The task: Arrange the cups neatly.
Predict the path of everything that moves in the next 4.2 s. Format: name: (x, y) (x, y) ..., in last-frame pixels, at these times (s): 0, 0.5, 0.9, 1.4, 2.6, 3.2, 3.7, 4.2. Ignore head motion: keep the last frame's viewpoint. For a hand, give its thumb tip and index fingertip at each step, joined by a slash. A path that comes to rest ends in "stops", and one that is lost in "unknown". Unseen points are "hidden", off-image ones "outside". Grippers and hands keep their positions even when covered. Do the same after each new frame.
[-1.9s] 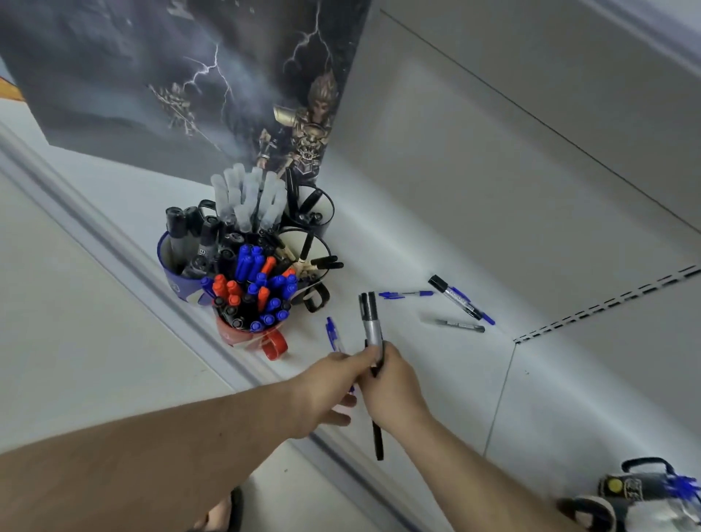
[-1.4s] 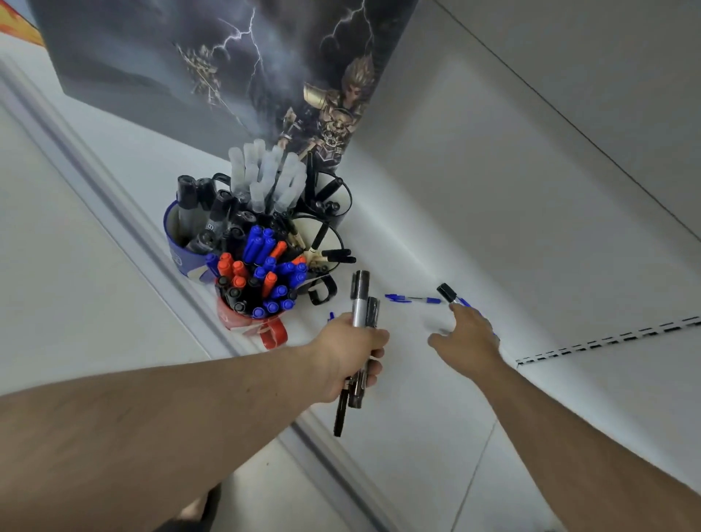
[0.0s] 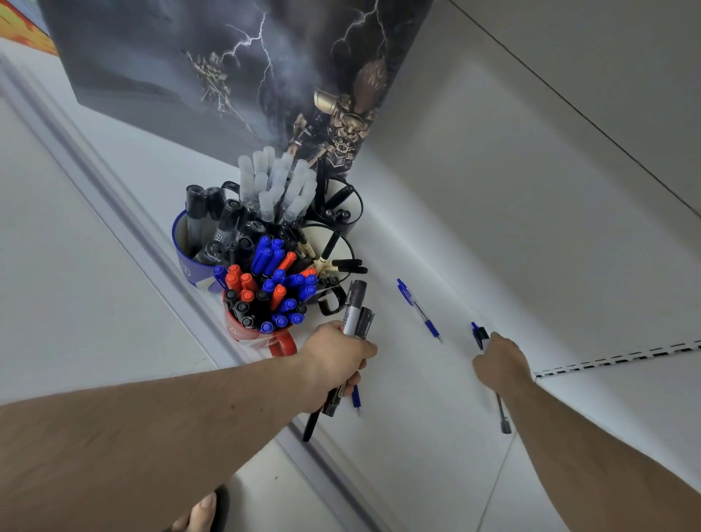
bunch of markers and pens: (346, 347) (346, 349) (341, 353) (337, 351) outside outside (549, 516) (227, 200)
black and white marker: (485, 342) (451, 299) (404, 324) hidden hidden hidden hidden (239, 141)
grey translucent pen: (501, 408) (462, 356) (431, 383) hidden outside outside outside (395, 297)
blue ballpoint pen: (418, 308) (418, 308) (405, 346) hidden hidden hidden hidden hidden
blue ballpoint pen: (478, 335) (450, 325) (411, 356) hidden hidden hidden hidden hidden
left hand: (374, 350)/(366, 345) (376, 346)/(364, 344) (362, 368)/(353, 345) (354, 351)/(353, 342) outside outside outside/(604, 528) (287, 222)/(280, 193)
right hand: (488, 360)/(489, 352) (443, 308)/(447, 311) (397, 340)/(408, 327) (346, 351)/(346, 349) outside outside outside/(570, 451) (485, 263)/(466, 278)

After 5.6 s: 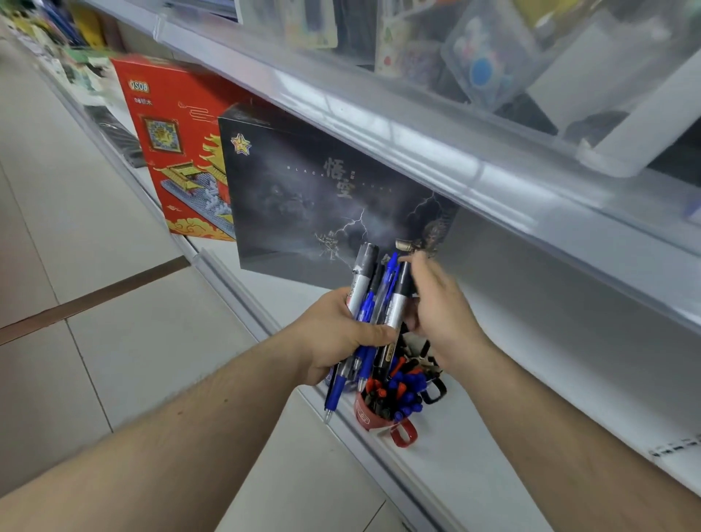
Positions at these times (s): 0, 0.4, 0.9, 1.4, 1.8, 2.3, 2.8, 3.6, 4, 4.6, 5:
bunch of markers and pens: (366, 320) (292, 308) (301, 308) (347, 325) (412, 363) (613, 489) outside outside outside outside outside
black and white marker: (395, 313) (405, 311) (345, 338) hidden hidden hidden hidden hidden hidden hidden hidden
blue ballpoint pen: (379, 313) (307, 298) (318, 296) (366, 316) (454, 360) (673, 483) outside outside hidden hidden hidden
left hand: (393, 338)/(392, 314) (326, 308)/(319, 298) (332, 312)/(325, 298) (370, 349)/(381, 321) (461, 395)/(462, 379) outside/(681, 513) outside outside outside outside outside
right hand: (408, 254)/(387, 268) (421, 285)/(425, 260) (353, 321)/(355, 322) (399, 269)/(376, 284) (466, 330)/(481, 307) (680, 475)/(667, 465) outside outside outside outside outside

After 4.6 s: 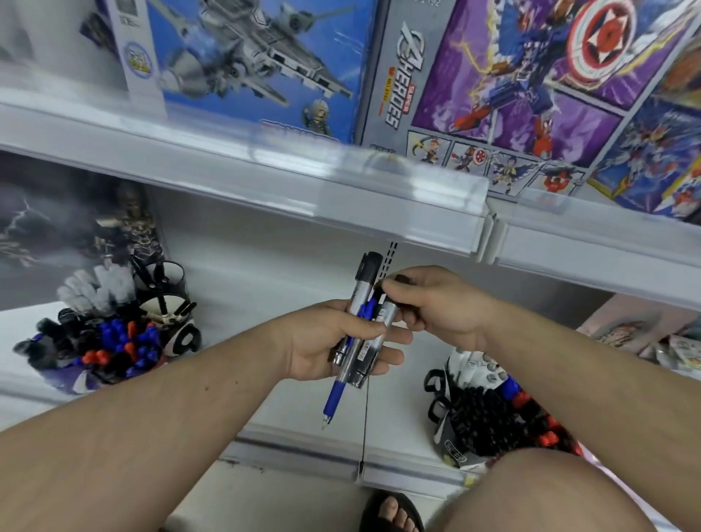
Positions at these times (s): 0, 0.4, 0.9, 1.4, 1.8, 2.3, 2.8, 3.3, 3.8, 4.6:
bunch of markers and pens: (359, 327) (285, 333) (143, 344) outside outside outside outside outside outside outside
silver marker with black caps: (376, 332) (340, 308) (256, 341) (178, 322) (100, 338) (87, 372) (20, 324) hidden hidden hidden
silver marker with black caps: (359, 298) (294, 299) (163, 306) (124, 274) (31, 305) (42, 343) hidden hidden hidden hidden
beige pen with black ends: hidden hidden hidden hidden hidden hidden hidden outside outside (47, 271)
left hand: (388, 332)/(406, 322) (323, 316)/(332, 323) (190, 334)/(194, 338) (33, 338)/(34, 335) outside outside outside outside outside (41, 282)/(56, 278)
right hand: (378, 286)/(376, 300) (359, 269)/(350, 255) (245, 279)/(228, 266) (161, 247)/(153, 261) (39, 271)/(46, 274) (53, 323)/(62, 319) outside/(7, 277) outside/(1, 304) (33, 366)/(36, 334) (52, 243)/(37, 251)

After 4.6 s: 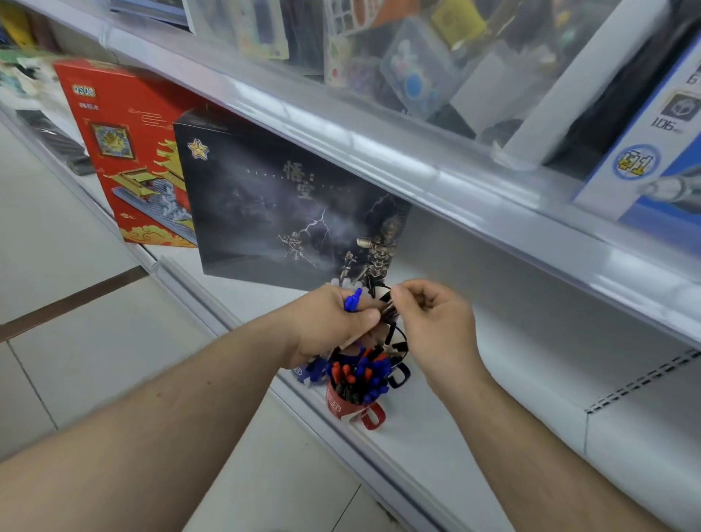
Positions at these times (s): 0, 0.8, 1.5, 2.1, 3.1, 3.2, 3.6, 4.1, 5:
blue ballpoint pen: (348, 307) (342, 320) (562, 396) outside outside outside hidden hidden hidden
beige pen with black ends: (386, 309) (395, 338) hidden hidden hidden hidden hidden hidden hidden
left hand: (376, 316)/(391, 319) (342, 294)/(369, 293) (572, 402)/(556, 358) outside outside outside outside outside (384, 438)/(382, 432)
right hand: (393, 284)/(390, 292) (400, 348)/(401, 350) (586, 393)/(590, 397) outside outside outside outside (680, 433)/(670, 464) (403, 377)/(414, 368)

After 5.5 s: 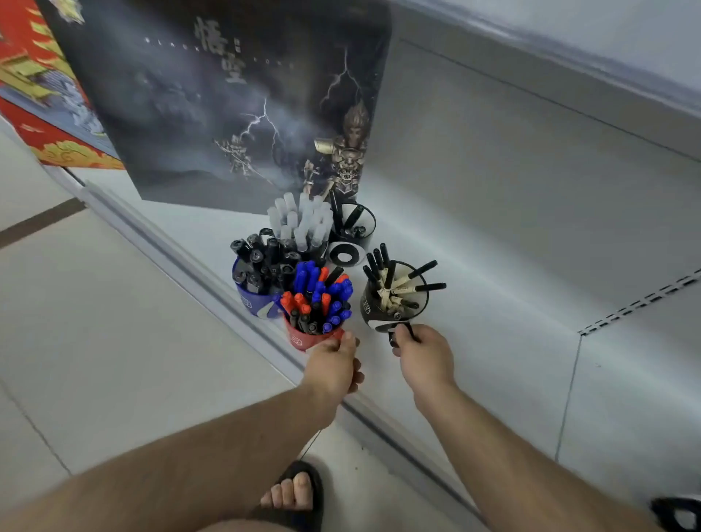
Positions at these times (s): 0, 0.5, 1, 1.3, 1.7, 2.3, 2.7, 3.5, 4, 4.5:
red mug of blue, red and black pens: (314, 315) (426, 334) (468, 361) stops
blue mug of black markers: (261, 280) (261, 280) (261, 280) (261, 280) (268, 278) (357, 310) (381, 318) stops
black mug of grey-capped pens: (301, 230) (301, 230) (301, 230) (301, 230) (301, 230) (301, 230) (301, 230) (327, 250) (327, 250) (359, 225)
black mug with a few black pens: (353, 231) (353, 231) (353, 231) (353, 231) (353, 231) (353, 231) (353, 231) (388, 246) (394, 246) (438, 273)
black mug of beige pens: (393, 296) (508, 366) (532, 403) (521, 388) stops
left hand: (347, 333)/(360, 346) (410, 364)/(425, 372) (446, 387)/(445, 391) (347, 309)/(349, 304) (251, 275)/(214, 247) (320, 351)/(311, 299) (304, 282)/(283, 262) (294, 266)/(299, 262) (301, 276)/(301, 273) (342, 248)/(338, 246)
right hand: (399, 325)/(394, 341) (502, 396)/(488, 407) (503, 422)/(499, 433) (417, 375)/(425, 373) (320, 311)/(321, 299) (363, 323)/(368, 300) (416, 286)/(410, 256) (424, 248)/(410, 235) (423, 267)/(410, 243) (487, 279)/(463, 286)

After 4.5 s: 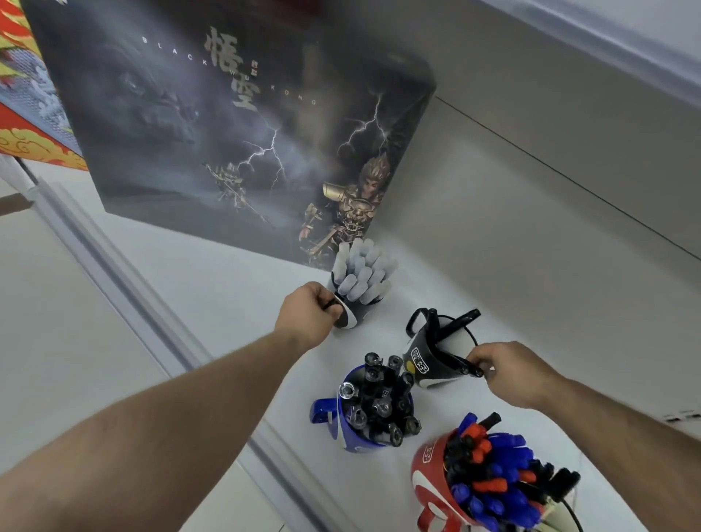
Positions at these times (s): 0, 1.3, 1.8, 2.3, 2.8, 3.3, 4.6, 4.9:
red mug of blue, red and black pens: (471, 478) (471, 478) (471, 478) (471, 478) (471, 478) (471, 478) (499, 379) (507, 383)
blue mug of black markers: (371, 407) (371, 407) (371, 407) (371, 407) (371, 407) (370, 410) (448, 336) (458, 334)
black mug of grey-capped pens: (357, 284) (380, 273) (382, 267) (383, 259) stops
black mug with a few black pens: (439, 351) (435, 341) (418, 306) (417, 296) stops
left hand: (335, 307)/(330, 304) (370, 294)/(356, 298) (356, 284)/(354, 285) (358, 283)/(353, 277) (362, 302)/(352, 277) (328, 403)/(336, 405) (429, 358)/(421, 362) (436, 353)/(430, 352)
right hand: (495, 369)/(466, 372) (464, 358)/(462, 371) (420, 316)/(407, 330) (421, 305)/(410, 315) (415, 308)/(408, 320) (523, 429)/(510, 436) (462, 391)/(463, 382) (449, 393)/(446, 389)

